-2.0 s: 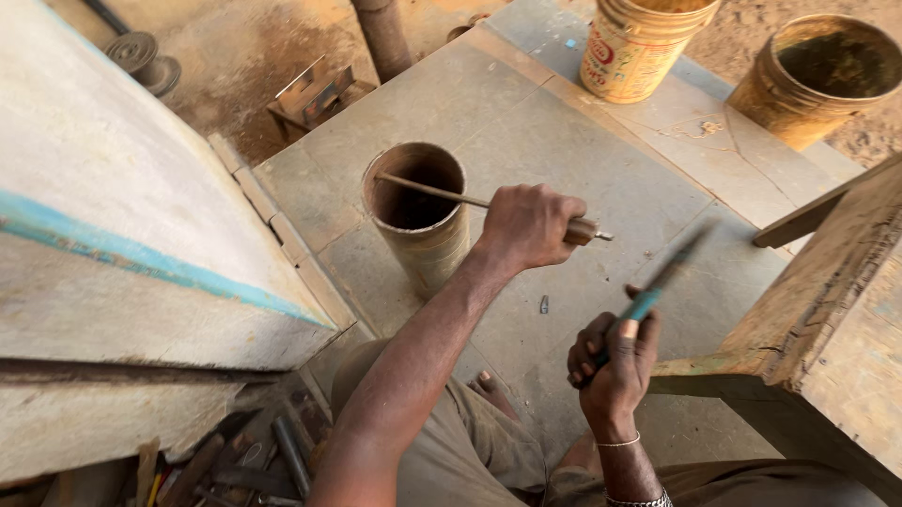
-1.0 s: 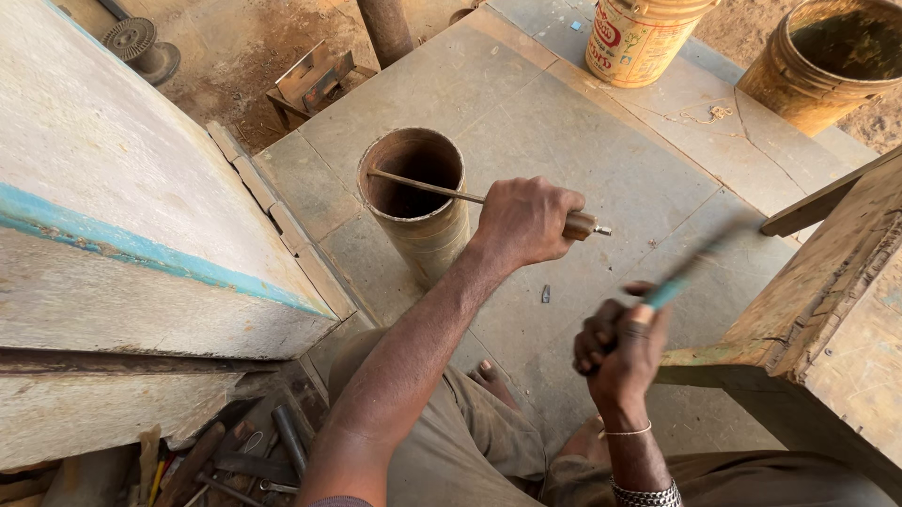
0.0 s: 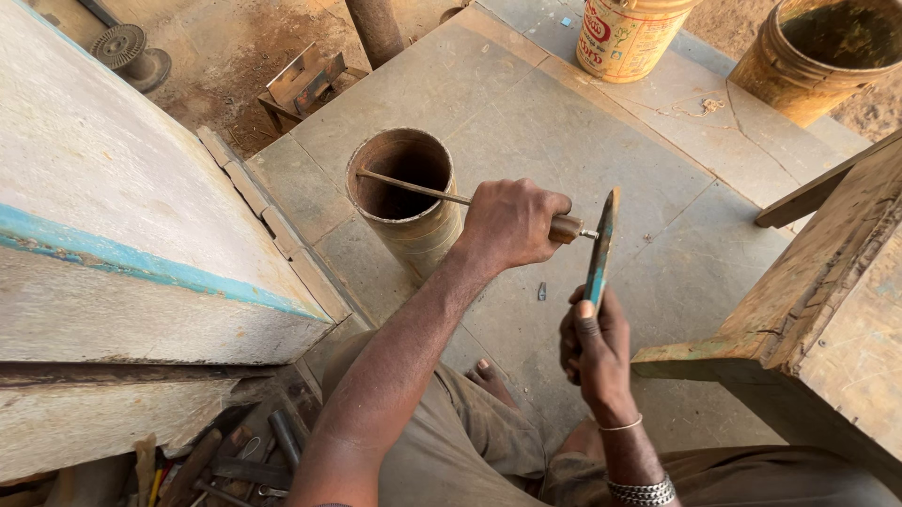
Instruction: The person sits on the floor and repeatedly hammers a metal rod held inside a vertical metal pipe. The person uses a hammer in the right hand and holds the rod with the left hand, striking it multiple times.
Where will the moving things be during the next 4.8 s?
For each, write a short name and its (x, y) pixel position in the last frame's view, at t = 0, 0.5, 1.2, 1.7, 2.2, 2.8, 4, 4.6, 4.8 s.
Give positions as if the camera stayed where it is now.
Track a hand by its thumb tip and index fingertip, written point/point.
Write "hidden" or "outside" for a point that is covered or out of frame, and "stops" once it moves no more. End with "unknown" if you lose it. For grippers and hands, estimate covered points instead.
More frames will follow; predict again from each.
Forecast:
flat steel striking tool with blue paint: (596, 279) (626, 288) (579, 289) (623, 316) (633, 301) (602, 308) (636, 311) (613, 296) (563, 287)
left hand: (571, 229)/(553, 224) (564, 230)/(552, 224) (568, 236)/(559, 224) (563, 227)/(555, 219) (562, 235)/(547, 230) (560, 234)/(535, 232) (551, 237)/(537, 231) stops
right hand: (590, 301)/(576, 300) (589, 299)/(575, 298) (569, 305)/(563, 306) (584, 306)/(568, 312) (611, 309)/(587, 307) (574, 321)/(557, 318) (604, 320)/(579, 316) (603, 305)/(574, 305) (559, 302)/(542, 311)

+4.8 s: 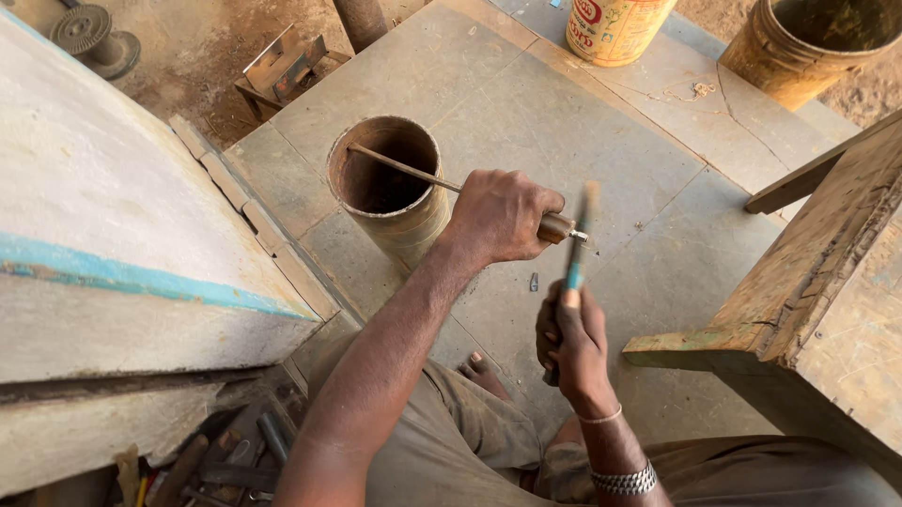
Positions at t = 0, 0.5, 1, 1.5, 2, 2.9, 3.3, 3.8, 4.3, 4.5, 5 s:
long metal rod tool with wooden handle: (461, 189) (456, 192) (455, 197) (451, 200) (460, 196) (450, 195) (447, 199) (445, 196) stops
flat steel striking tool with blue paint: (574, 277) (635, 314) (615, 280) (563, 282) (628, 282) (598, 279) (655, 287) (591, 281) (644, 301) (634, 285) (569, 285)
left hand: (560, 229)/(548, 218) (558, 225)/(542, 218) (564, 226)/(537, 221) (559, 224)/(545, 213) (563, 223)/(545, 217) (552, 215)/(546, 203) (553, 215)/(539, 204) (547, 213)/(532, 207) (547, 216)/(526, 213) stops
right hand: (570, 293)/(551, 302) (604, 304)/(581, 307) (605, 291)/(573, 293) (580, 296)/(556, 301) (614, 296)/(586, 294) (590, 295)/(571, 301) (630, 295)/(602, 292) (588, 293)/(571, 303) (607, 299)/(582, 304) (602, 293)/(582, 303) (578, 293)/(561, 306)

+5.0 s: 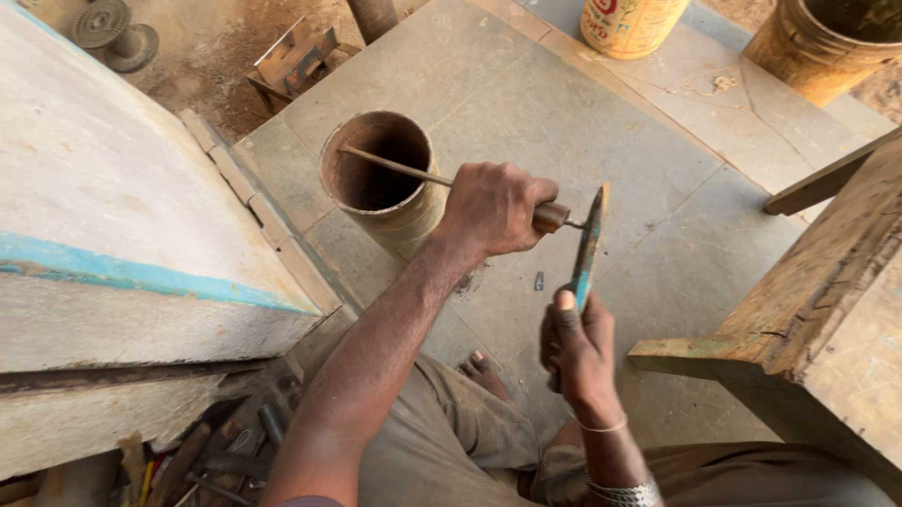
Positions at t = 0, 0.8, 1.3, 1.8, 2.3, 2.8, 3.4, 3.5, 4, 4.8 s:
long metal rod tool with wooden handle: (452, 184) (457, 174) (464, 171) (463, 171) (467, 174) (464, 175) (476, 173) (482, 169) (506, 161) (496, 174)
flat steel striking tool with blue paint: (581, 284) (627, 300) (579, 279) (621, 297) (588, 290) (579, 284) (624, 277) (648, 258) (675, 218) (637, 214)
wide rusty metal pipe: (386, 196) (386, 196) (386, 196) (386, 196) (386, 196) (386, 196) (386, 196) (386, 196) (386, 196) (434, 207)
left hand: (558, 211)/(536, 208) (547, 215)/(526, 221) (552, 223)/(536, 221) (557, 224)/(536, 221) (556, 221)/(544, 217) (562, 218)/(541, 217) (571, 215)/(556, 204) (561, 222)/(564, 195) (382, 106)/(352, 83) (391, 110)/(367, 86)
right hand: (589, 294)/(571, 305) (583, 312)/(569, 315) (579, 295)/(565, 299) (595, 308)/(576, 311) (572, 298)/(557, 307) (583, 297)/(563, 312) (592, 274)/(594, 260) (614, 251)/(626, 224) (650, 215)/(635, 193) (605, 209)/(588, 199)

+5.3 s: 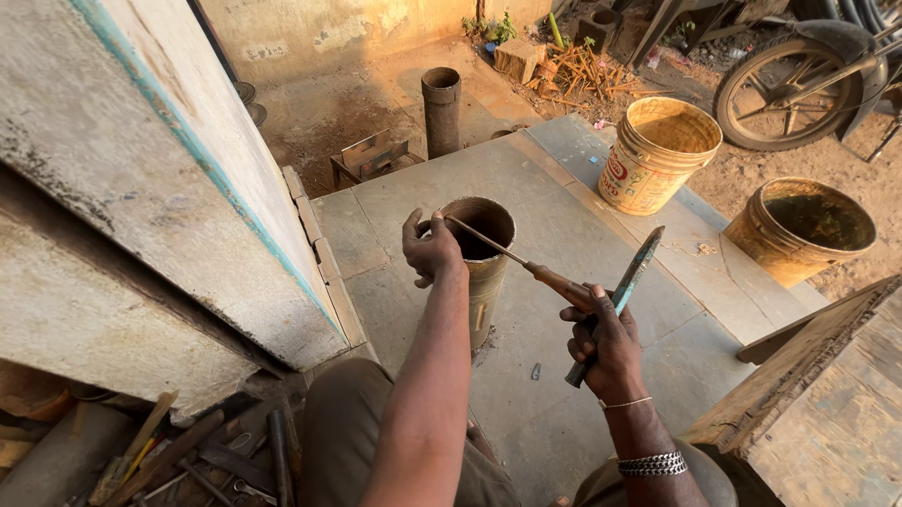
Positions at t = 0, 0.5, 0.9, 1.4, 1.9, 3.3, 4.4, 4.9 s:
long metal rod tool with wooden handle: (521, 262) (524, 250) (547, 275) (529, 263) (526, 264) (518, 263) stops
flat steel striking tool with blue paint: (619, 301) (632, 301) (656, 328) (667, 343) (610, 354) (633, 360) (595, 348) (635, 371)
left hand: (439, 216)/(424, 213) (570, 322)/(590, 280) (604, 316)/(616, 299) (604, 291)/(597, 281) (600, 298)/(592, 292) (596, 295)/(578, 297) (592, 294)/(578, 294) (588, 291)/(575, 294)
right hand: (598, 290)/(581, 291) (622, 285)/(604, 293) (657, 321)/(638, 318) (670, 348)/(652, 328) (611, 358)/(604, 334) (625, 370)/(598, 359) (606, 356)/(581, 355) (618, 364)/(593, 364)

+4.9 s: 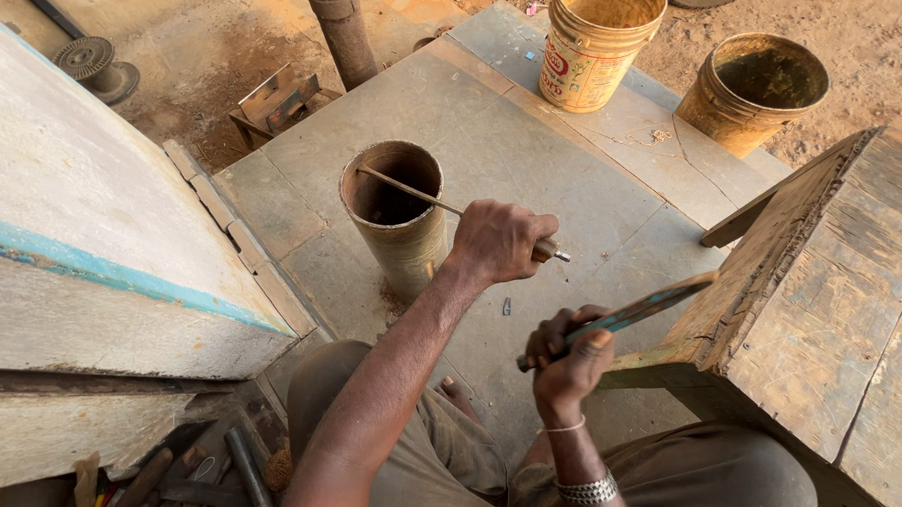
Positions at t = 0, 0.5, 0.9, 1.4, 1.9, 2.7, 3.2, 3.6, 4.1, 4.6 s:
flat steel striking tool with blue paint: (615, 321) (589, 304) (623, 315) (573, 304) (614, 331) (575, 306) (633, 333) (562, 303) (612, 304) (577, 302)
right hand: (595, 318)/(567, 320) (577, 315)/(552, 313) (604, 324)/(576, 317) (567, 314)/(546, 320) (592, 332)/(560, 330) (569, 318)/(550, 327) (612, 321)/(580, 338) (586, 311)/(554, 320) (601, 314)/(569, 312) (586, 301)/(560, 314)

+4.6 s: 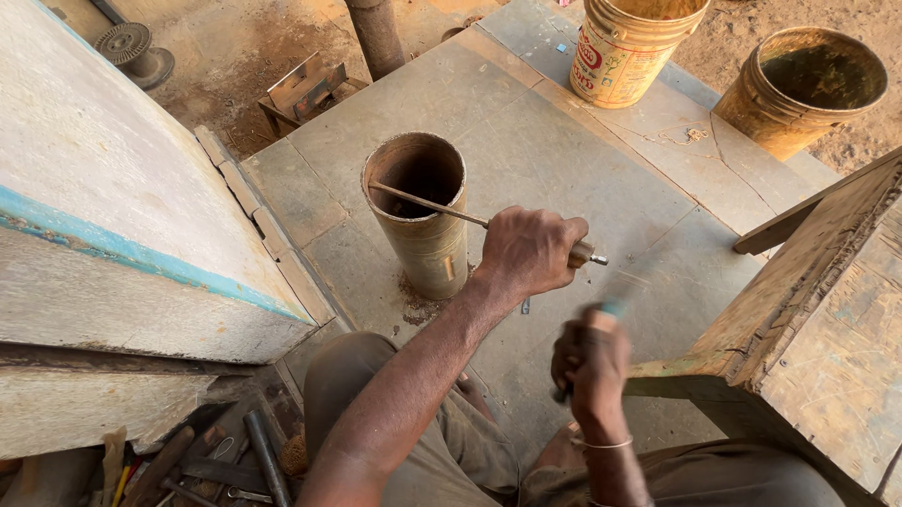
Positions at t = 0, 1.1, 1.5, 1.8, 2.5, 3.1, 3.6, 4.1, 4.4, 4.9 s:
flat steel striking tool with blue paint: (607, 313) (598, 312) (628, 323) (649, 320) (649, 332) (644, 328) (585, 317) (619, 356) (619, 349) (559, 330)
left hand: (576, 243)/(559, 246) (576, 238)/(555, 241) (569, 239)/(550, 248) (570, 236)/(549, 245) (568, 236)/(544, 248) (560, 237)/(542, 247) (554, 240)/(543, 250) (557, 243)/(540, 255) (551, 246)/(539, 255) (551, 246)/(539, 259)
right hand: (616, 313)/(588, 324) (594, 324)/(567, 326) (620, 334)/(588, 333) (639, 330)/(601, 331) (634, 334)/(597, 331) (632, 340)/(595, 332) (578, 327)/(557, 334) (590, 350)/(559, 346) (592, 357)/(568, 348) (551, 339)/(536, 348)

